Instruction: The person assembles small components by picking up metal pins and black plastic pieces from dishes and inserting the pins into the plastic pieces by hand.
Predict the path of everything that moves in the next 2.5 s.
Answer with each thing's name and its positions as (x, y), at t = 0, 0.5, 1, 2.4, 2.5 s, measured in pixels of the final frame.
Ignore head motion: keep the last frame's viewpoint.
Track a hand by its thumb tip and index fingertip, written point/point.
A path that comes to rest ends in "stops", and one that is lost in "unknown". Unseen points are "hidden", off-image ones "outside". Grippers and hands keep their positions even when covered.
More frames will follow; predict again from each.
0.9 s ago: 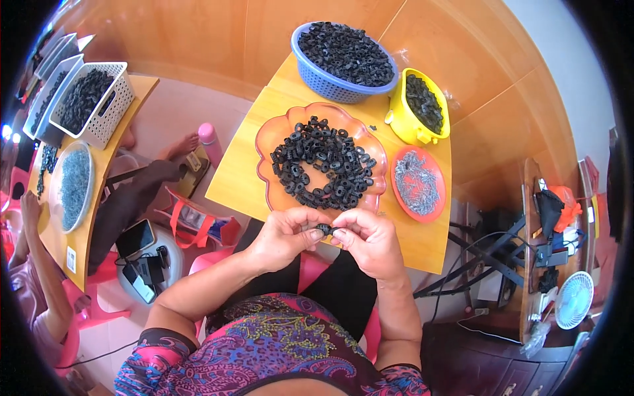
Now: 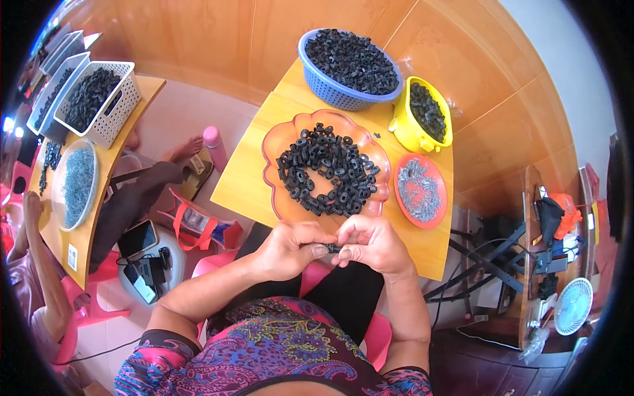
left hand: (328, 253)/(335, 244) (325, 252)/(333, 244) (322, 241)/(323, 208) (317, 170)/(321, 164) (316, 169)/(321, 164)
right hand: (341, 251)/(343, 243) (336, 251)/(337, 249) (352, 174)/(348, 179) (422, 199)/(422, 196) (423, 199)/(422, 196)

